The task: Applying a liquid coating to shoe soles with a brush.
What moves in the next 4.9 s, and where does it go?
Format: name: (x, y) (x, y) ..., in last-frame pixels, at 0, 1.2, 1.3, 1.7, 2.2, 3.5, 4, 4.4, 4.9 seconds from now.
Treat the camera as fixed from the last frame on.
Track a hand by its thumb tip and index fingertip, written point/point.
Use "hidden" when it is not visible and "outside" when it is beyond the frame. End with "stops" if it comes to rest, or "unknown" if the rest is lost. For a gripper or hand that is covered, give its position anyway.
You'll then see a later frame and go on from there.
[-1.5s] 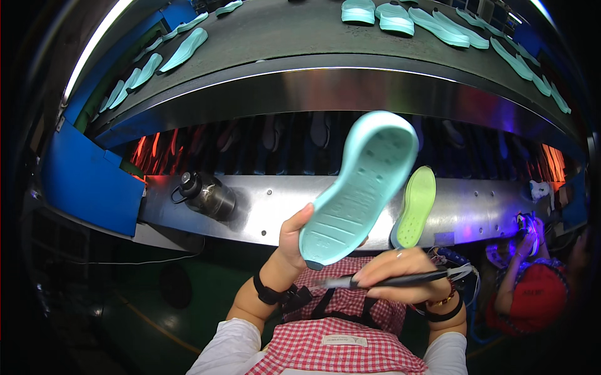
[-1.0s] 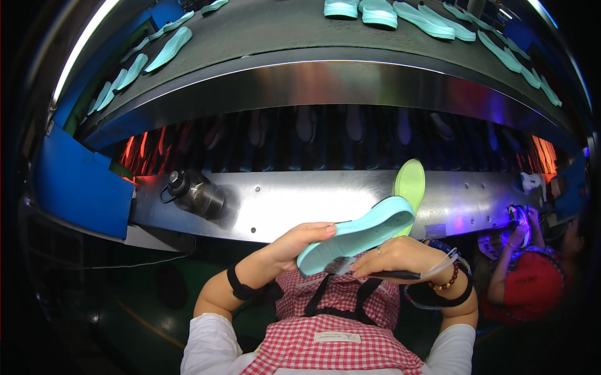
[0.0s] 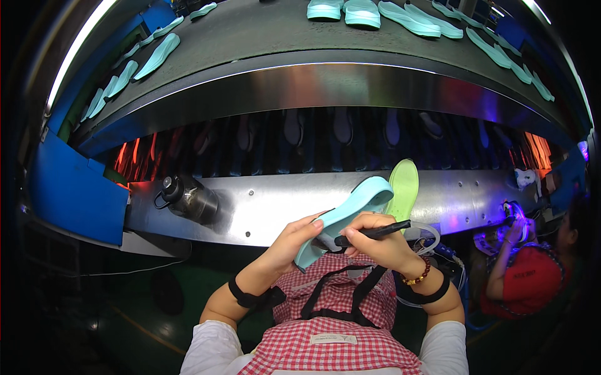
black-handled coating brush: (366, 234) (386, 207) (392, 204) (374, 223) (371, 227) (425, 237) (423, 234) (429, 233) (433, 210)
light blue shoe sole: (344, 219) (337, 209) (336, 209) (331, 202) (333, 200) (193, 42) stops
light blue shoe sole: (324, 8) (324, 8) (324, 8) (324, 8) (324, 8) (324, 8) (324, 8) (311, 0) (313, 74)
left hand: (322, 220)/(337, 217) (319, 218)/(325, 207) (314, 215)/(325, 207) (299, 205)/(328, 202) (300, 206)/(330, 202) (299, 38)/(274, 25) (320, 43)/(303, 15) (305, 50)/(293, 41) (292, 139)/(294, 117)
right hand: (349, 234)/(344, 237) (375, 199)/(373, 204) (384, 195)/(379, 198) (374, 228)/(365, 216) (364, 231)/(360, 217) (433, 240)/(432, 231) (431, 236)/(424, 227) (430, 237)/(430, 225) (435, 212)/(435, 202)

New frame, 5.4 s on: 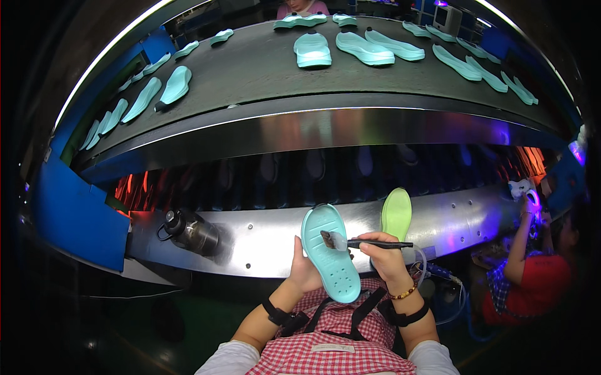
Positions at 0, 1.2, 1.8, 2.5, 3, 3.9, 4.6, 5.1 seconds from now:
black-handled coating brush: (366, 243) (364, 275) (376, 288) (374, 291) (395, 273) (364, 269) (373, 277) (372, 270)
light blue shoe sole: (331, 253) (323, 252) (293, 238) (367, 241) (357, 264) (330, 256) (312, 244) (330, 221)
left hand: (294, 237)/(339, 234) (280, 235)/(332, 228) (236, 241)/(294, 212) (327, 248)/(352, 239) (328, 253)/(345, 258) (292, 237)/(335, 231) (263, 237)/(315, 214) (293, 242)/(328, 220)
right hand: (362, 247)/(359, 237) (355, 285)/(348, 274) (367, 298)/(360, 289) (370, 299)/(361, 288) (392, 288)/(382, 283) (357, 273)/(355, 264) (366, 281)/(363, 271) (369, 276)/(362, 267)

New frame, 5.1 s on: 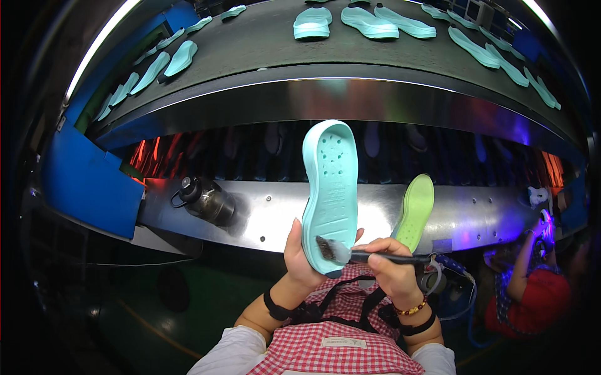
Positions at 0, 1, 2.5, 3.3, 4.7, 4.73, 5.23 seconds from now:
black-handled coating brush: (374, 257) (384, 275) (383, 260) (378, 237) (371, 236) (369, 241) (435, 234)
light blue shoe sole: (331, 197) (375, 213) (365, 226) (366, 221) (345, 209) (345, 208) (236, 33)
left hand: (291, 216)/(333, 196) (324, 208)/(358, 209) (336, 221)/(351, 225) (341, 224)/(352, 221) (324, 213)/(340, 208) (323, 211)/(339, 206) (209, 64)/(239, 55)
right hand: (370, 263)/(364, 253) (375, 286)/(367, 276) (369, 265)/(361, 256) (358, 235)/(359, 244) (360, 235)/(359, 223) (362, 239)/(360, 228) (452, 235)/(439, 229)

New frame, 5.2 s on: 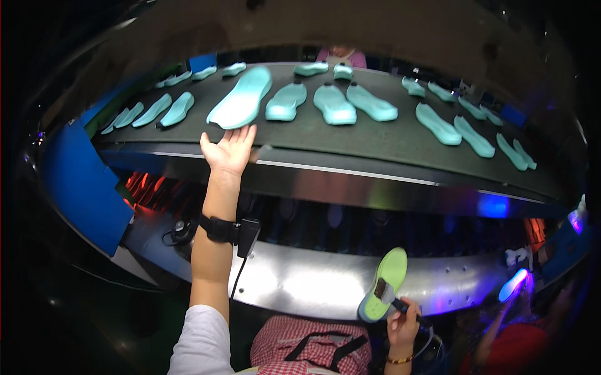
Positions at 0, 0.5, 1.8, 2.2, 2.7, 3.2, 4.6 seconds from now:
black-handled coating brush: (400, 306) (403, 305) (356, 286) (355, 330) (367, 311) (374, 332) (386, 338)
light blue shoe sole: (285, 101) (282, 102) (340, 302) (317, 292) (330, 304) (307, 283) (362, 313)
left hand: (211, 127)/(240, 121) (285, 131)/(278, 117) (308, 285)/(344, 285) (285, 277)/(320, 278) (296, 279)/(341, 283) (253, 272)/(310, 259) (336, 304)/(352, 304)
right hand: (416, 307)/(405, 301) (419, 308)/(406, 299) (345, 289)/(345, 279) (347, 335)/(341, 325) (357, 314)/(355, 303) (355, 339)/(352, 328) (379, 344)/(371, 338)

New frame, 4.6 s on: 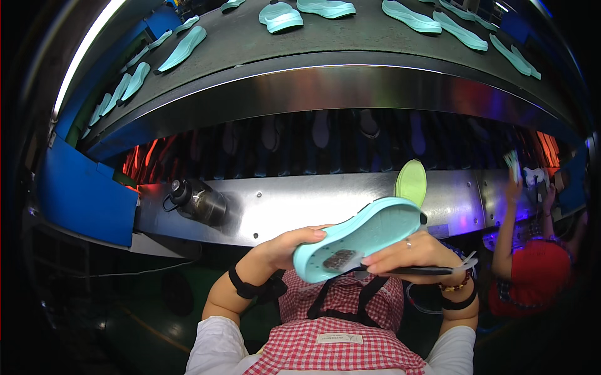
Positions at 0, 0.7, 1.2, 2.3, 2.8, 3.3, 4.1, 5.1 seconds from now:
black-handled coating brush: (394, 269) (384, 259) (376, 292) (384, 254) (380, 275) (384, 286) (406, 273) (384, 235)
light blue shoe sole: (357, 239) (322, 234) (313, 226) (317, 201) (331, 182) (345, 188) (367, 242) (371, 217)
left hand: (328, 231)/(352, 229) (293, 202)/(345, 205) (268, 209)/(322, 200) (278, 201)/(325, 179) (290, 206)/(333, 182) (299, 201)/(344, 188) (350, 236)/(362, 234) (350, 221)/(360, 214)
right hand: (387, 278)/(376, 271) (376, 268)/(374, 252) (365, 294)/(359, 286) (387, 258)/(379, 247) (369, 285)/(362, 271) (376, 298)/(371, 289) (397, 274)/(382, 275) (361, 238)/(362, 242)

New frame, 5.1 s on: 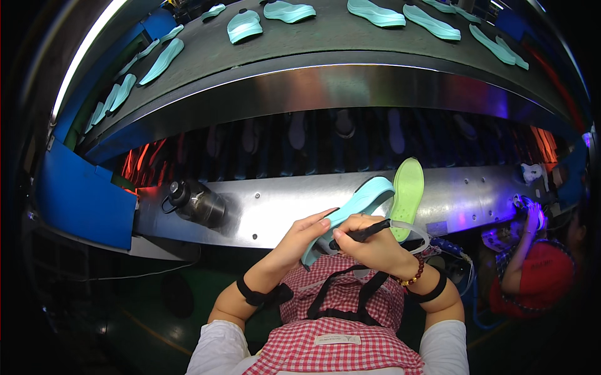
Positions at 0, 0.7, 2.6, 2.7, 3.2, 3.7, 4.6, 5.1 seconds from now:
black-handled coating brush: (362, 234) (380, 237) (416, 231) (416, 235) (434, 216) (415, 214) (394, 228) (393, 270)
light blue shoe sole: (349, 216) (333, 208) (201, 45) stops
light blue shoe sole: (244, 26) (244, 26) (237, 33) (256, 29) (319, 45) (349, 220) (352, 229) (335, 212)
left hand: (328, 220)/(340, 212) (309, 210)/(333, 204) (242, 52)/(235, 40) (256, 47)/(254, 38) (291, 56)/(285, 62) (323, 207)/(360, 213) (314, 209)/(362, 205) (287, 205)/(344, 192)
right hand: (337, 237)/(339, 241) (377, 241)/(367, 230) (418, 231)/(411, 226) (419, 236)/(412, 231) (431, 222)/(434, 211) (415, 217)/(413, 206) (384, 235)/(380, 222) (382, 275)/(375, 266)

